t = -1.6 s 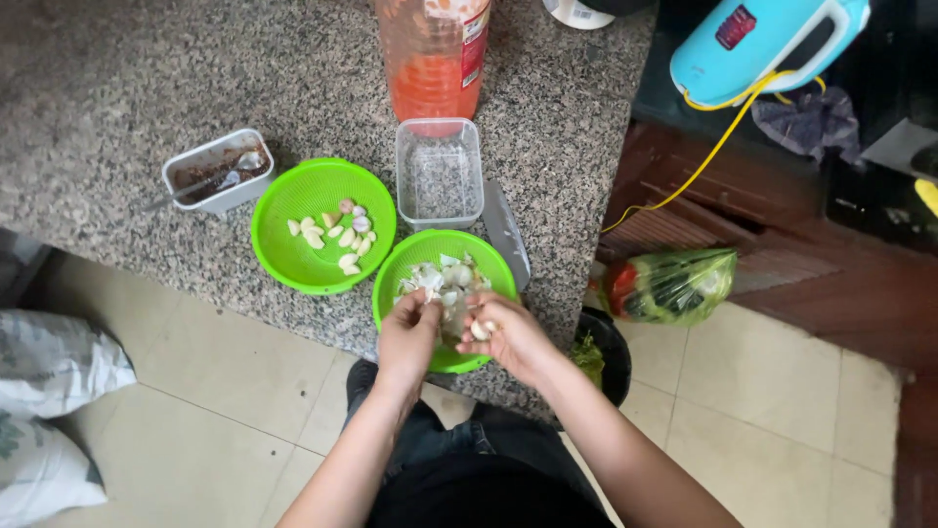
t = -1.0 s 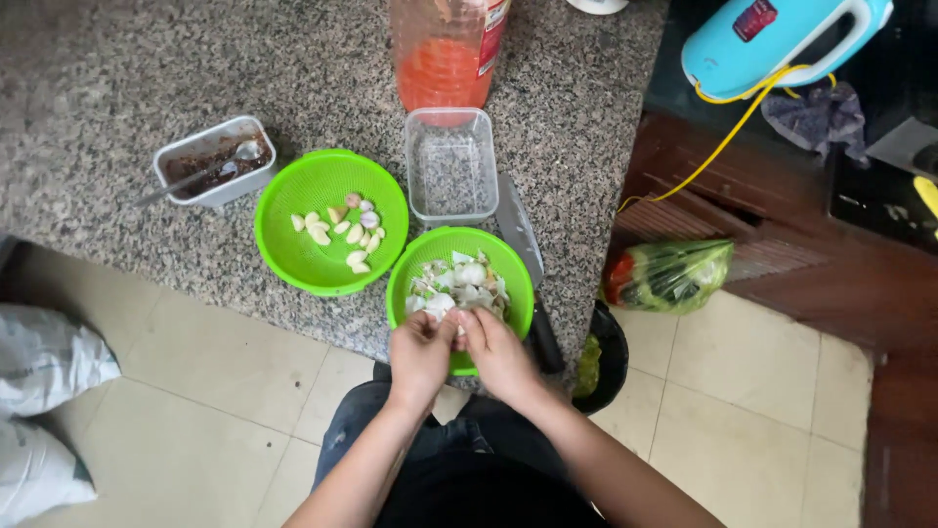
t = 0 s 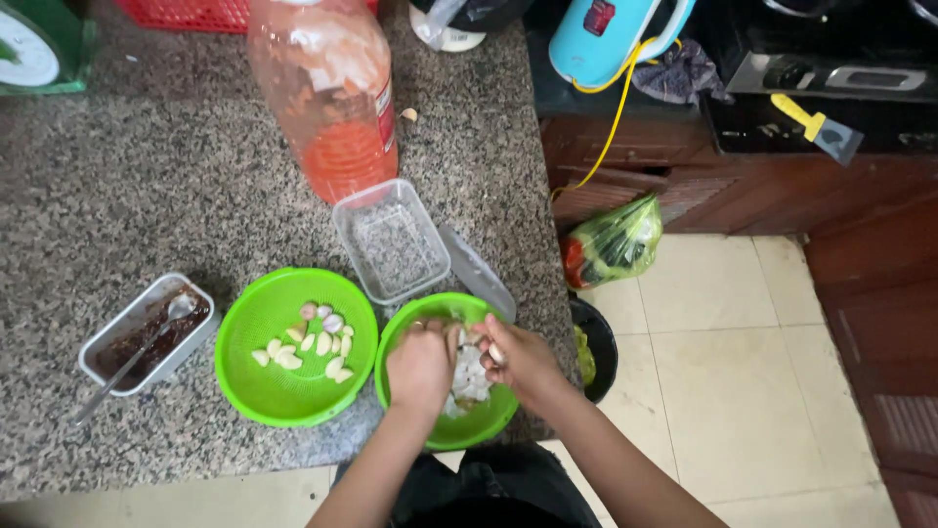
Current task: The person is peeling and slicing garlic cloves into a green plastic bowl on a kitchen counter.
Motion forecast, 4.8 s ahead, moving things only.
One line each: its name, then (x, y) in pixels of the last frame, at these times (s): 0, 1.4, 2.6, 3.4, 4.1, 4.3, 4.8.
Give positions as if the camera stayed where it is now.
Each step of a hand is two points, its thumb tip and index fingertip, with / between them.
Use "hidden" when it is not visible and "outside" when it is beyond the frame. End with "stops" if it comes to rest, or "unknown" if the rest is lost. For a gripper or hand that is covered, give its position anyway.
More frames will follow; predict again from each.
cleaver knife with black handle: (490, 286) (490, 286) (490, 286) (493, 257) (436, 324) (429, 351) (424, 345)
partial garlic bulb: (495, 353) (541, 207) (461, 155) stops
garlic clove: (409, 114) (409, 114) (422, 335) (427, 321) hidden hidden hidden
left hand: (459, 329)/(443, 333) (474, 173)/(459, 178) (435, 330)/(430, 318) (422, 336)/(420, 325) (433, 329)/(436, 340) (425, 342)/(429, 355) (426, 350)/(435, 352)
right hand: (488, 318)/(477, 331) (531, 180)/(529, 195) (493, 216)/(489, 228) (499, 296)/(503, 247) (453, 366)/(438, 292) (446, 379)/(421, 312) (447, 369)/(427, 321)

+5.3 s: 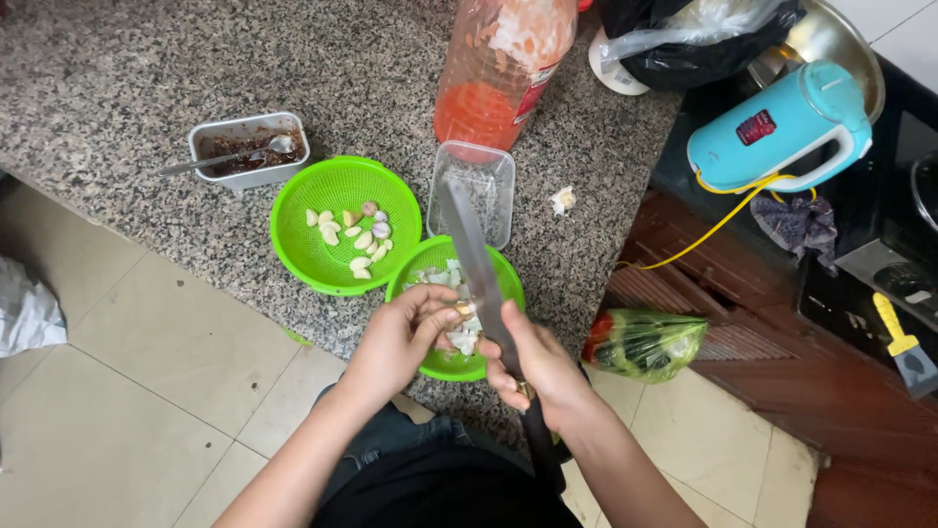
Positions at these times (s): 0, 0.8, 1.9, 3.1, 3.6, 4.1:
cleaver knife with black handle: (492, 311) (519, 307) (473, 318) (463, 318) (471, 316) (474, 316)
garlic clove: (465, 309) (450, 294) (454, 307) (444, 305) (447, 310) (439, 311)
left hand: (456, 318)/(461, 298) (442, 299)/(457, 283) (458, 315)/(454, 297) stops
right hand: (509, 296)/(491, 350) (533, 278)/(499, 318) (485, 312)/(475, 356) (473, 335)/(458, 302) (483, 323)/(462, 318) (484, 306)/(476, 341)

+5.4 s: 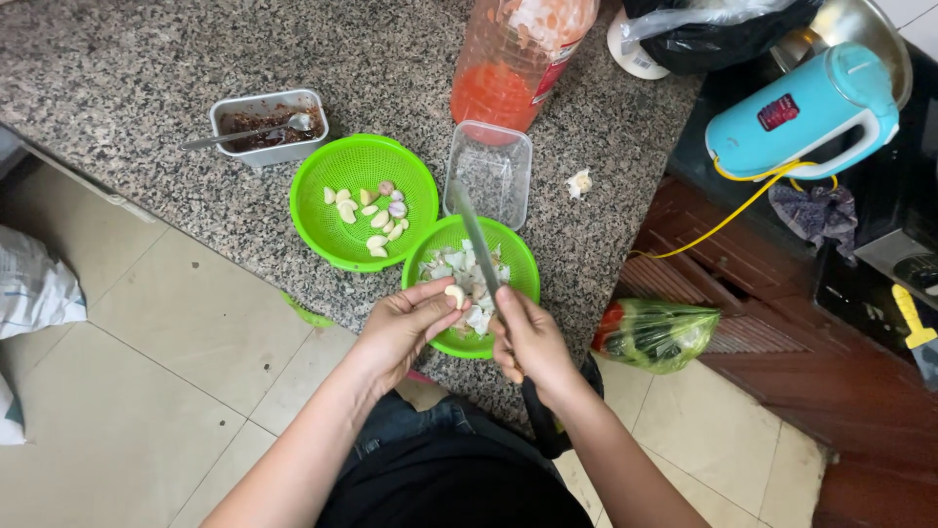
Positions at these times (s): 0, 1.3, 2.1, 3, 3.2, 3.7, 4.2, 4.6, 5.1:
cleaver knife with black handle: (495, 290) (479, 303) (513, 300) (525, 307) (523, 305) (504, 301) (495, 300) (491, 296) (500, 292)
garlic clove: (456, 295) (460, 292) (397, 239) hidden hidden hidden hidden hidden hidden
left hand: (458, 304)/(454, 281) (469, 304)/(461, 283) (388, 244)/(391, 237) (463, 308)/(460, 293) (466, 297)/(462, 294) (484, 296)/(487, 279) (495, 297)/(490, 292) (492, 289)/(492, 292) (495, 290)/(498, 286)
right hand: (503, 285)/(483, 316) (488, 311)/(472, 291) (517, 288)/(501, 302) (528, 293)/(510, 306) (527, 291)/(509, 305) (506, 282)/(496, 323) (497, 316)/(499, 280) (493, 317)/(497, 281) (506, 310)/(496, 283)

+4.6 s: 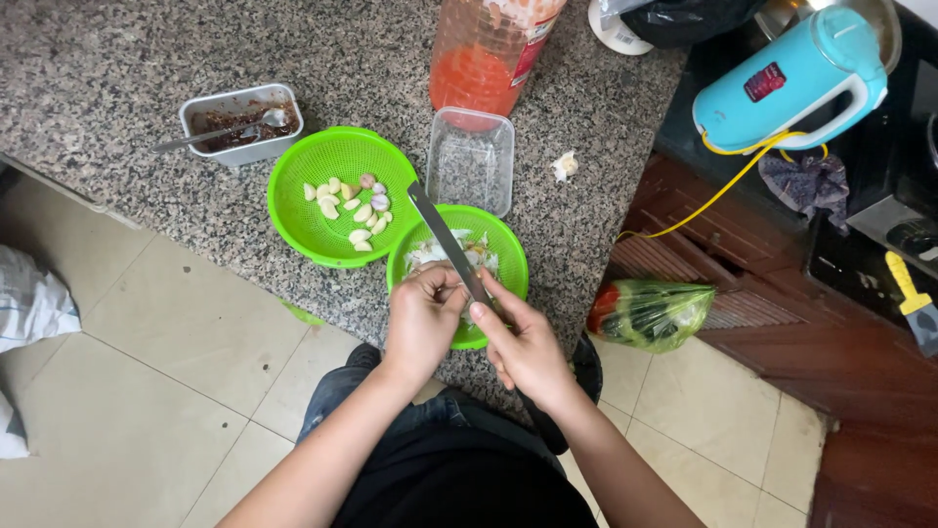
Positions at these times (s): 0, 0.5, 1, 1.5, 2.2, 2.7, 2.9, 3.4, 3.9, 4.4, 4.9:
cleaver knife with black handle: (476, 290) (486, 285) (484, 276) (512, 279) (502, 283) (506, 292) (489, 291) (479, 286) stops
garlic clove: (470, 287) (475, 285) (481, 283) (489, 275) (482, 279) (448, 263) (450, 270) (458, 277) (458, 275) (455, 273) (452, 271)
left hand: (476, 283)/(477, 287) (479, 285)/(482, 280) (481, 283)/(486, 279) (475, 277)/(482, 275) (494, 284)/(487, 272) (452, 275)/(451, 253) (454, 283)/(453, 256) (464, 289)/(466, 265) (461, 289)/(461, 266) stops
right hand: (479, 312)/(482, 274) (492, 304)/(481, 277) (492, 292)/(484, 275) (519, 268)/(511, 293) (511, 267)/(499, 298) (515, 268)/(491, 301) (493, 269)/(478, 305) (487, 287)/(468, 273) (489, 287)/(465, 300) (486, 285)/(465, 281) (486, 283)/(469, 289)

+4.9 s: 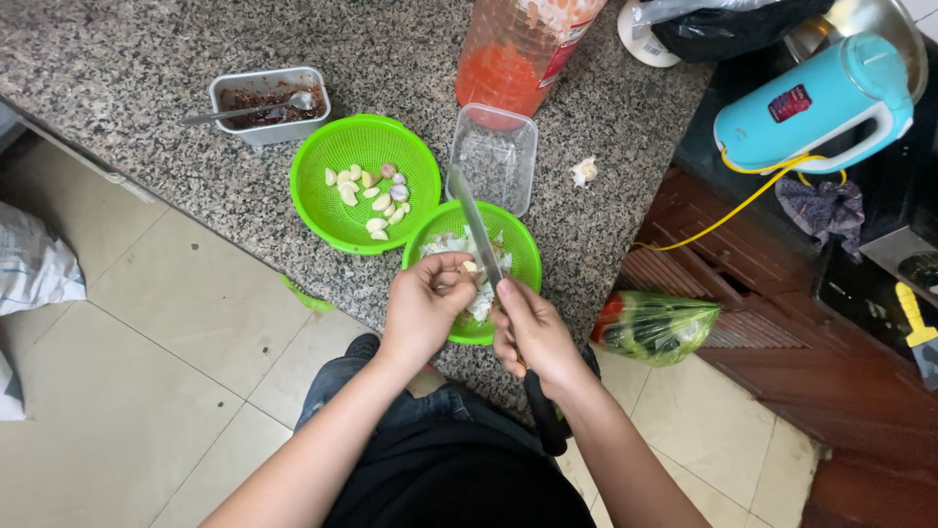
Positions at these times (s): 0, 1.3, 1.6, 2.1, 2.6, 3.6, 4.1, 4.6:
cleaver knife with black handle: (495, 282) (497, 283) (512, 289) (492, 286) (489, 284) (492, 284) (490, 290) (516, 288)
right hand: (504, 282)/(484, 287) (508, 273)/(503, 322) (522, 266)/(510, 314) (501, 290)/(482, 282) (495, 269)/(494, 312) (502, 291)/(479, 293) (502, 289)/(476, 287) (527, 277)/(515, 323)

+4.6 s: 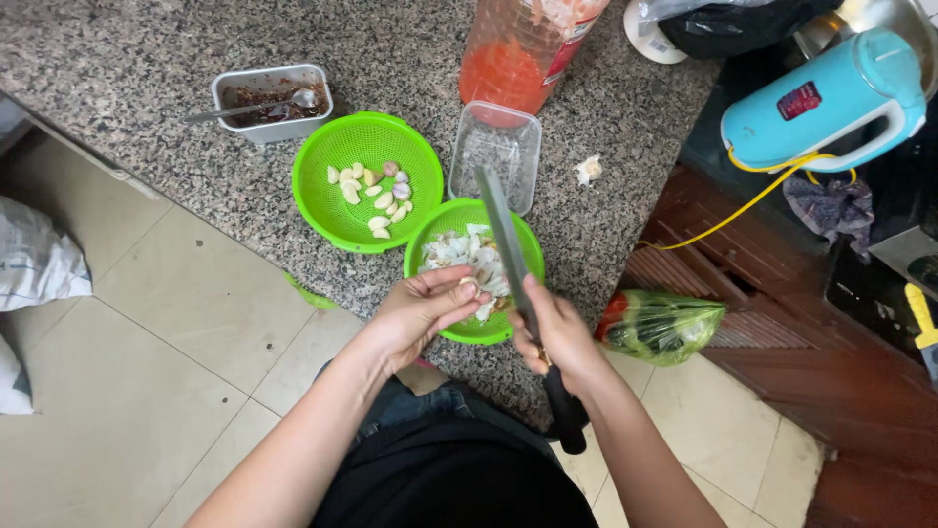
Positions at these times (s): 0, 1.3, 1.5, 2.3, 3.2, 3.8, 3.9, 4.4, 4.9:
cleaver knife with black handle: (519, 287) (510, 300) (515, 300) (524, 306) (490, 289) (489, 289) (490, 287) stops
garlic clove: (467, 282) hidden hidden (328, 192) stops
garlic clove: hidden hidden hidden (457, 274) (472, 280) (470, 281) (472, 281) (475, 277) (477, 272)
left hand: (474, 288)/(474, 273) (374, 203)/(384, 208) (448, 267)/(454, 263) (467, 286)/(470, 273) (479, 287)/(477, 275) (473, 289)/(476, 277) (475, 290)/(478, 279) (479, 289)/(476, 284) (481, 294)/(476, 289)
right hand: (530, 276)/(518, 323) (510, 291)/(503, 282) (515, 289)/(502, 293) (526, 287)/(504, 323) (492, 303)/(489, 269) (496, 306)/(482, 272) (497, 303)/(481, 273) (500, 291)/(478, 286) (503, 275)/(494, 311)

